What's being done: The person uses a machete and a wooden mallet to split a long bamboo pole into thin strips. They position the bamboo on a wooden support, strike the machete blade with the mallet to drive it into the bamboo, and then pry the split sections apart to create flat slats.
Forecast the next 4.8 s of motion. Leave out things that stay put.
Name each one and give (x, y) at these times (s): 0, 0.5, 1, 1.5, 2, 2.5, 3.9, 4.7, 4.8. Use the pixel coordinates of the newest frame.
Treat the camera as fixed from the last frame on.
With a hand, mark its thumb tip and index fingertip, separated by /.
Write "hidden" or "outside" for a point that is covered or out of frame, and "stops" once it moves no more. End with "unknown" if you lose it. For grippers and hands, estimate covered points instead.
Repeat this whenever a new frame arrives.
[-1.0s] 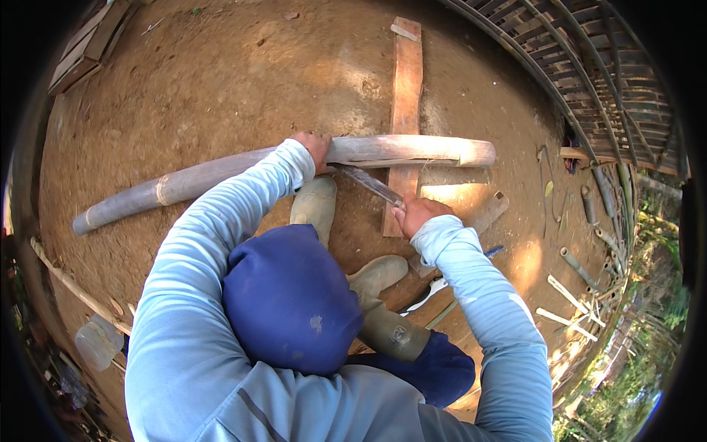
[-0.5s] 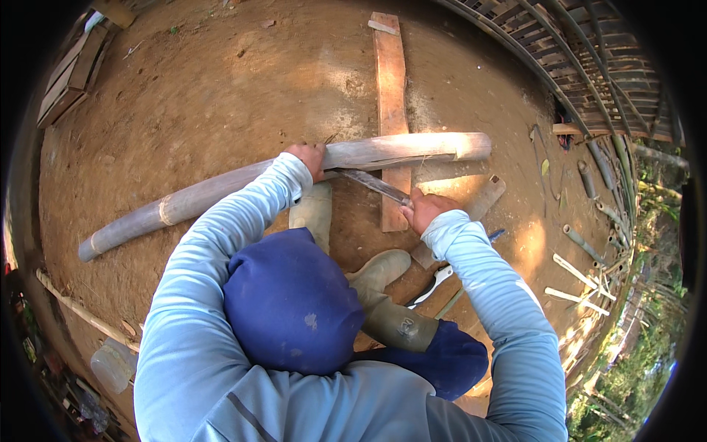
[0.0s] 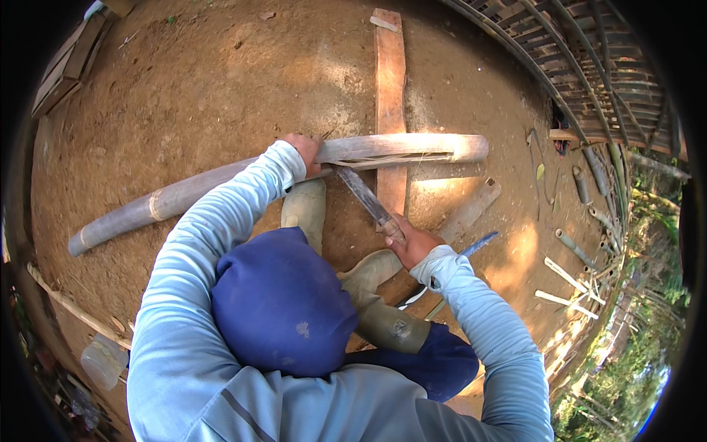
machete: (368, 200) (366, 190) (371, 194) (387, 189) (380, 187) (391, 186) (415, 181) (435, 175) (428, 183)
left hand: (315, 166)/(312, 144) (313, 159)/(313, 143) (317, 158)/(314, 145) (322, 160)/(318, 148) (322, 155)/(315, 147) (321, 159)/(316, 148) (324, 152)/(316, 146) stops
right hand: (392, 241)/(397, 213) (395, 230)/(400, 203) (406, 227)/(412, 203) (421, 228)/(426, 204) (410, 225)/(417, 201) (414, 228)/(422, 204) (439, 210)/(443, 186) (459, 212)/(462, 187) (449, 215)/(454, 191)

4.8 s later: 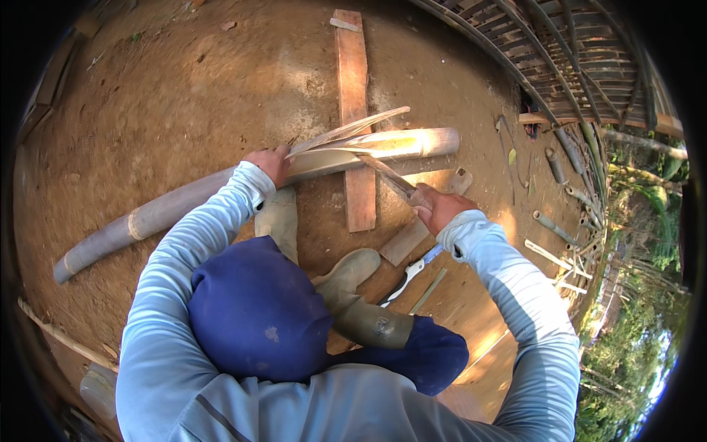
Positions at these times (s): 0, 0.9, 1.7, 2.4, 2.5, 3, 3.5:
machete: (395, 180) (401, 179) (416, 176) (412, 200) (420, 217) (409, 234) (456, 255)
long thick bamboo pole: (230, 180) (230, 179) (231, 178) (286, 173) stops
split bamboo strip: (346, 129) (345, 128) (346, 128) (336, 90) (330, 86) (308, 33) (390, 98)
left hand: (288, 160)/(283, 153) (288, 160)/(281, 154) (287, 161)/(280, 154) (291, 140)/(290, 142) (290, 136)/(294, 141) (257, 90)/(272, 91) (302, 132)/(313, 136)
right hand: (419, 210)/(422, 185) (426, 209)/(431, 188) (440, 207)/(445, 187) (437, 248)/(444, 224) (435, 264)/(445, 243) (416, 282)/(424, 269) (446, 271)/(441, 275)

